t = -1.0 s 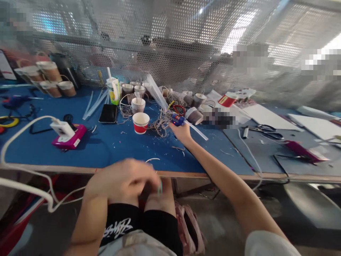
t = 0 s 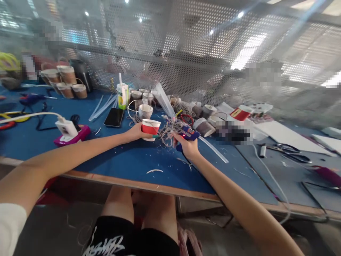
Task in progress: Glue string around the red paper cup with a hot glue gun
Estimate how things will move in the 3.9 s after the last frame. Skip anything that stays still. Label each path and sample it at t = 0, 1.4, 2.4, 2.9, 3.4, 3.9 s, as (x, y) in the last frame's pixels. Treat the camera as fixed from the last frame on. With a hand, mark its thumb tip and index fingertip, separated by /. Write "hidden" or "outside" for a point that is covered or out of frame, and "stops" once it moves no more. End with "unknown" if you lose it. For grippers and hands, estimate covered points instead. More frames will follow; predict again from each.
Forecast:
red paper cup: (150, 130) (148, 130) (148, 128) (148, 128) (148, 127) (147, 124)
blue hot glue gun: (188, 134) (180, 135) (182, 135) (182, 135) (182, 129) (171, 139)
left hand: (155, 137)/(154, 128) (153, 135)/(154, 126) (153, 135)/(154, 126) (152, 135)/(154, 126) (151, 133)/(152, 124) (151, 129)/(150, 120)
right hand: (172, 131)/(176, 139) (170, 137)/(173, 142) (172, 138)/(175, 142) (172, 139)/(175, 144) (179, 133)/(182, 134) (178, 129)/(184, 122)

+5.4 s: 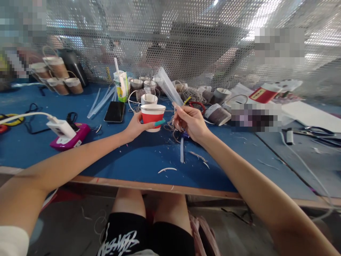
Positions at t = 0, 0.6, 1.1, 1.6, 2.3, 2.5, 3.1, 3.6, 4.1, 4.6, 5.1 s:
red paper cup: (153, 117) (154, 118) (157, 123) (159, 125) (153, 116) stops
left hand: (160, 124)/(156, 116) (161, 124)/(155, 113) (159, 129)/(159, 117) (159, 129)/(159, 117) (150, 117)/(153, 111) stops
right hand: (177, 106)/(176, 119) (178, 106)/(176, 117) (177, 107)/(175, 119) (175, 110)/(175, 121) (208, 86)/(203, 102) (187, 100)/(197, 111) (206, 87)/(197, 118) (182, 108)/(192, 116) (182, 111)/(188, 117) (187, 96)/(184, 106) (165, 118)/(169, 130)

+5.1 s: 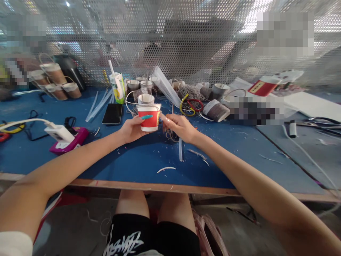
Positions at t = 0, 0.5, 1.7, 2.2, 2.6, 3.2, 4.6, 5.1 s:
red paper cup: (149, 117) (152, 121) (153, 123) (143, 115) (138, 109) (132, 106) (153, 121) (156, 116)
blue hot glue gun: (184, 133) (184, 133) (184, 133) (184, 133) (184, 133) hidden (175, 117) (163, 125)
left hand: (146, 119)/(154, 113) (148, 124)/(153, 115) (144, 123)/(159, 118) (150, 120)/(153, 112) (144, 113)/(143, 106) (135, 106)/(135, 104) (158, 128)/(158, 117) (153, 124)/(161, 115)
right hand: (161, 118)/(167, 129) (174, 103)/(174, 120) (170, 105)/(171, 122) (165, 115)/(165, 126) (181, 125)/(189, 116) unknown

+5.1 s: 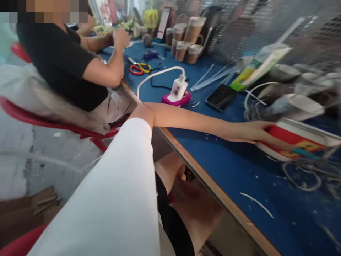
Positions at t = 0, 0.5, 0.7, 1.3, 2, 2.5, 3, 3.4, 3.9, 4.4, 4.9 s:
red paper cup: (296, 142) (295, 143) (289, 145) (277, 146) (288, 146) (289, 147) (289, 145) (289, 143) (287, 142) (287, 142) (294, 140)
left hand: (274, 147)/(308, 147) (292, 153)/(307, 148) (297, 159)/(304, 149) (291, 158)/(296, 146) (298, 158)/(302, 147) (301, 159)/(304, 146) (298, 158)/(303, 144) (293, 154)/(299, 142) (290, 153)/(294, 139) (289, 152)/(293, 141) (299, 147)/(298, 138)

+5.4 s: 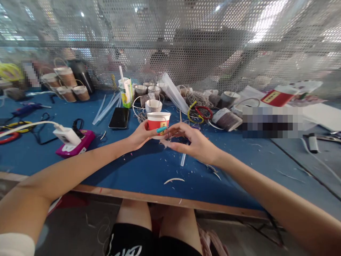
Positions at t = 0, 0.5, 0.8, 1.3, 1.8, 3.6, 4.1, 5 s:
red paper cup: (158, 124) (162, 128) (162, 129) (164, 132) (166, 136) (154, 123) (155, 124) (158, 128)
blue hot glue gun: (199, 134) (191, 142) (191, 142) (191, 142) hidden (215, 110) (207, 123) (205, 125)
tangled grey string: (176, 134) (179, 138) (178, 138) (181, 138) (183, 139) (180, 135) stops
left hand: (164, 130)/(162, 123) (163, 134)/(164, 123) (161, 134)/(163, 124) (160, 137)/(164, 129) (158, 139)/(167, 132) (158, 126)/(159, 118) (158, 127)/(161, 120) (162, 134)/(164, 122)
right hand: (166, 142)/(169, 135) (185, 119)/(188, 133) (183, 120)/(186, 133) (184, 121)/(187, 134) (184, 124)/(185, 136) (202, 115)/(204, 121) (182, 127)/(189, 139) (184, 133)/(191, 143)

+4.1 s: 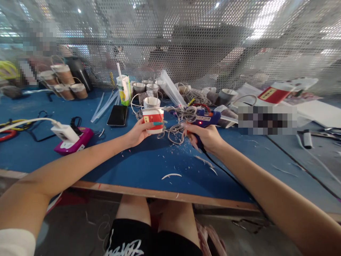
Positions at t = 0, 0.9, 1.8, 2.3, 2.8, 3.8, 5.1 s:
left hand: (156, 123)/(159, 117) (160, 131)/(162, 119) (158, 131)/(161, 120) (158, 132)/(160, 121) (157, 132)/(160, 118) (156, 128)/(159, 115) (158, 124)/(158, 116)
right hand: (180, 124)/(187, 135) (182, 129)/(188, 139) (184, 131)/(190, 139) stops

